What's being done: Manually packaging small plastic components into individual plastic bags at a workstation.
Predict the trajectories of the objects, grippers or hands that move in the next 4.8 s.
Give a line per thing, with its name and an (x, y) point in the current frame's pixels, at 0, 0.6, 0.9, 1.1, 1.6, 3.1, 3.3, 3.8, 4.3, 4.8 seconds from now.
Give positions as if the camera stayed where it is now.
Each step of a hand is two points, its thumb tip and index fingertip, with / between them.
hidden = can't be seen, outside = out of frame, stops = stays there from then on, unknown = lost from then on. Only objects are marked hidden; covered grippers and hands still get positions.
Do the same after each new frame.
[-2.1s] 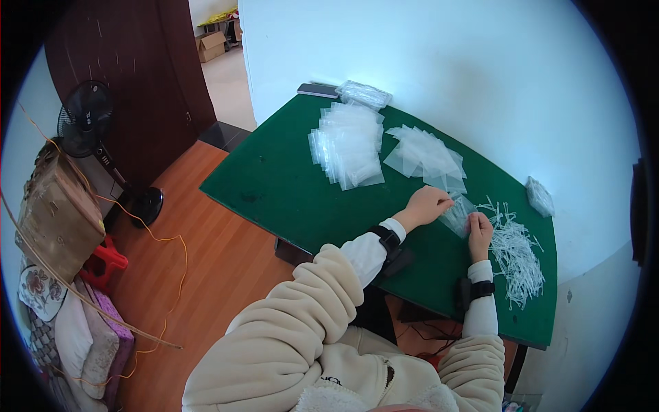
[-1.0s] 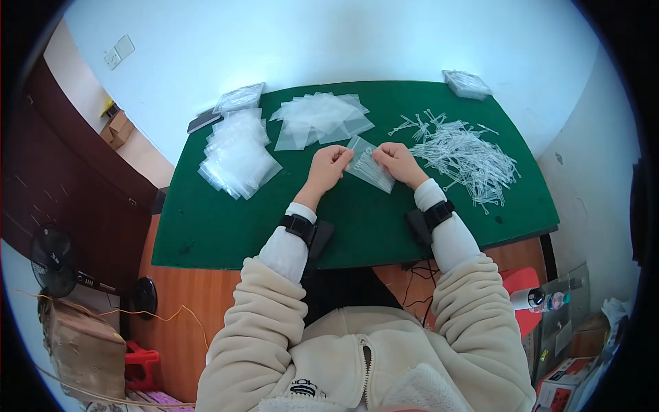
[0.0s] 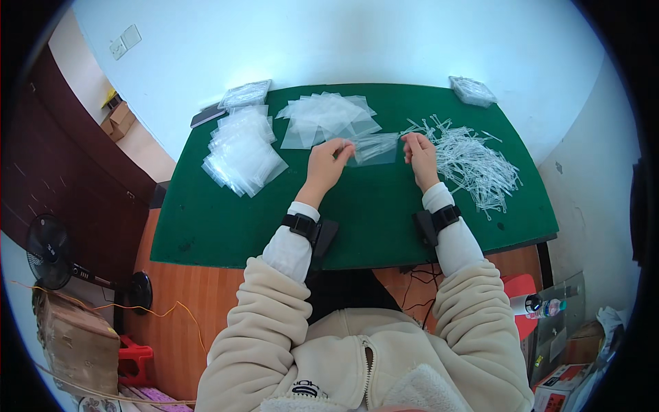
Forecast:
clear zip bag filled with plastic pins: (372, 149) (358, 160) (299, 169) (237, 173) (249, 170) (243, 176) stops
left hand: (350, 150)/(352, 148) (346, 155)/(346, 155) (294, 172)/(286, 171) (249, 173)/(240, 166) (263, 160)/(252, 141) (323, 138)/(330, 135) (332, 140)/(340, 138) (350, 148)/(357, 148) (344, 145)/(353, 145) (363, 158)/(371, 164)
right hand: (404, 137)/(400, 141) (410, 140)/(409, 134) (426, 149)/(424, 144) (427, 152)/(423, 150) (405, 147)/(405, 145) (419, 155)/(416, 153) (419, 157)/(417, 155) (422, 153)/(420, 151) (377, 165)/(370, 162) (375, 166)/(372, 157)

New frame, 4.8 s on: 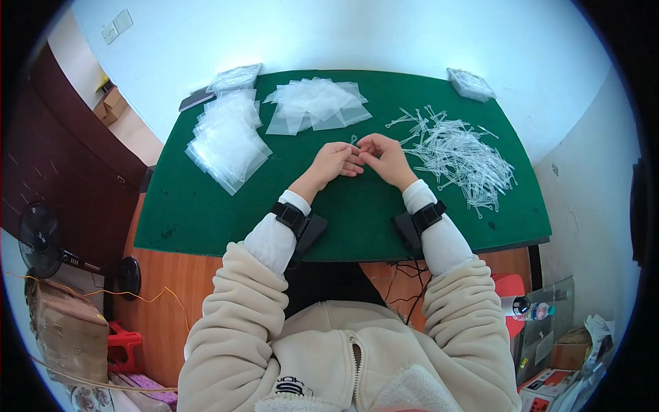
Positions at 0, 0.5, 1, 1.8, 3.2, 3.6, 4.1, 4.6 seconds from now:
bunch of clear plastic pins: (354, 147) (363, 148) (336, 137) (336, 130) (312, 125) (323, 127) (355, 145) (361, 147)
left hand: (351, 147)/(359, 153) (361, 151)/(371, 157) (337, 137)/(346, 140) (336, 132)/(345, 135) (316, 125)/(325, 127) (325, 129)/(334, 130) (355, 144)/(364, 152) (361, 149)/(369, 157)
right hand: (363, 155)/(360, 146) (366, 148)/(366, 128) (389, 136)/(386, 123) (378, 147)/(378, 145) (407, 144)/(406, 144) (406, 146)/(407, 146) (369, 143)/(368, 136) (368, 144)/(368, 138)

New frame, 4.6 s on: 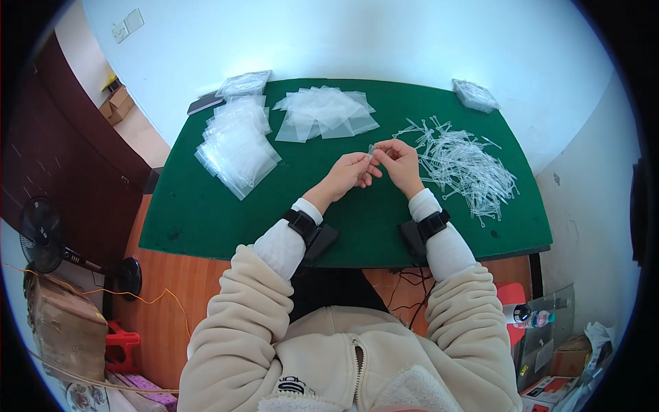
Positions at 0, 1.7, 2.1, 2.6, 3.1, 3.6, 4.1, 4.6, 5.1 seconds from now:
bunch of clear plastic pins: (369, 156) (335, 133) (353, 147) (367, 158) (366, 156) (325, 135) (332, 134) (361, 152) (369, 154)
left hand: (369, 157)/(376, 165) (337, 135)/(346, 137) (350, 147)/(357, 151) (366, 158)/(373, 167) (365, 156)/(372, 165) (329, 136)/(337, 141) (331, 136)/(340, 140) (359, 155)/(366, 163) (367, 157)/(374, 166)
right hand: (376, 153)/(376, 147) (381, 160)/(380, 157) (369, 168)/(367, 165) (375, 154)/(377, 141) (375, 153)/(375, 144) (422, 152)/(422, 151) (394, 152)/(395, 152) (370, 157)/(371, 149) (376, 152)/(379, 142)

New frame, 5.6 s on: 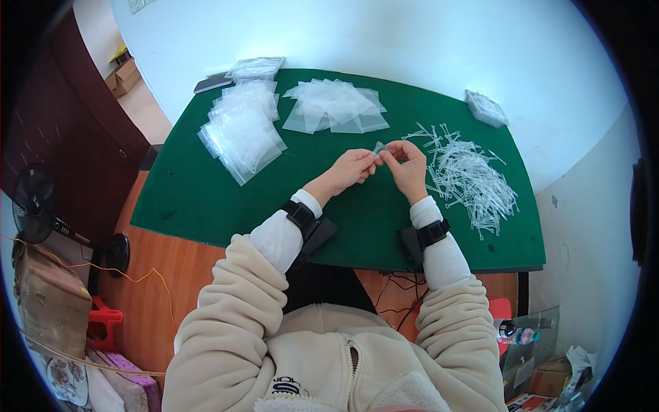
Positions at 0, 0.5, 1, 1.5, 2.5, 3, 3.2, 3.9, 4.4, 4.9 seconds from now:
bunch of clear plastic pins: (375, 153) (352, 135) (355, 137) (358, 141) (379, 156) (379, 156) (378, 158) (373, 162) (370, 157) (354, 140)
left hand: (374, 157)/(380, 166) (353, 137)/(361, 143) (353, 138)/(362, 145) (356, 143)/(361, 150) (377, 161)/(383, 168) (376, 163)/(383, 167) (377, 167)/(381, 168) (374, 166)/(377, 167) (374, 161)/(378, 162) (357, 138)/(362, 139)
right hand: (384, 153)/(388, 145) (435, 159)/(434, 150) (420, 162)/(419, 160) (380, 165)/(381, 163) (389, 152)/(391, 144) (388, 152)/(389, 144) (386, 155)/(386, 147) (434, 195)/(439, 167) (428, 154)/(429, 153) (396, 145)/(395, 143)

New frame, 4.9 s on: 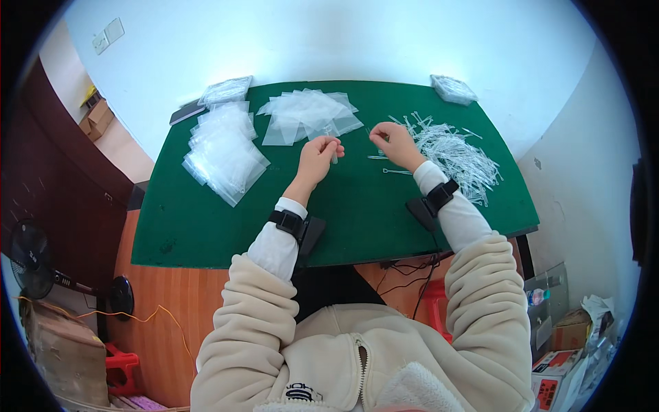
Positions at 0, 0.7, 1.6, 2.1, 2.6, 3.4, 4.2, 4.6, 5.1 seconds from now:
bunch of clear plastic pins: (332, 144) (349, 161) (356, 162) (358, 164) (358, 160) (357, 159) (351, 161) (338, 149) (328, 145)
left hand: (334, 142)/(339, 142) (350, 164)/(354, 168) (357, 170)/(358, 170) (360, 168)/(366, 170) (359, 160)/(368, 164) (357, 159)/(366, 162) (353, 166)/(356, 166) (341, 151)/(346, 152) (331, 144)/(336, 146)
right hand: (373, 141)/(372, 140) (361, 167)/(360, 159) (359, 164)/(361, 162) (361, 161)/(363, 162) (366, 154)/(364, 155) (367, 151)/(361, 152) (394, 148)/(394, 145) (396, 158)/(396, 156) (389, 154)/(390, 153)

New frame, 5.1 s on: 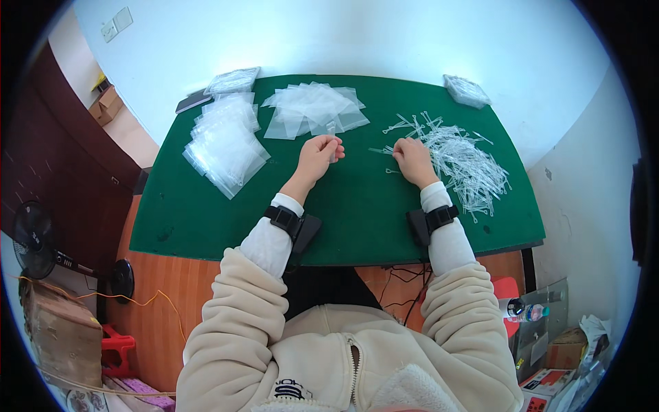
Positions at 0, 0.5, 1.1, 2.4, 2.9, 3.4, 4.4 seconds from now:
bunch of clear plastic pins: (333, 141) (354, 159) (366, 159) (341, 141) (338, 141) (335, 140) (363, 158)
left hand: (336, 141)/(341, 143) (359, 162)/(363, 167) (366, 170)/(371, 168) (344, 145)/(348, 144) unknown
right hand: (395, 154)/(397, 153) (372, 160)/(374, 153) (372, 154)/(371, 142) (408, 156)/(411, 155) (398, 150)/(399, 150) (390, 148)/(390, 146) (368, 159)/(369, 154)

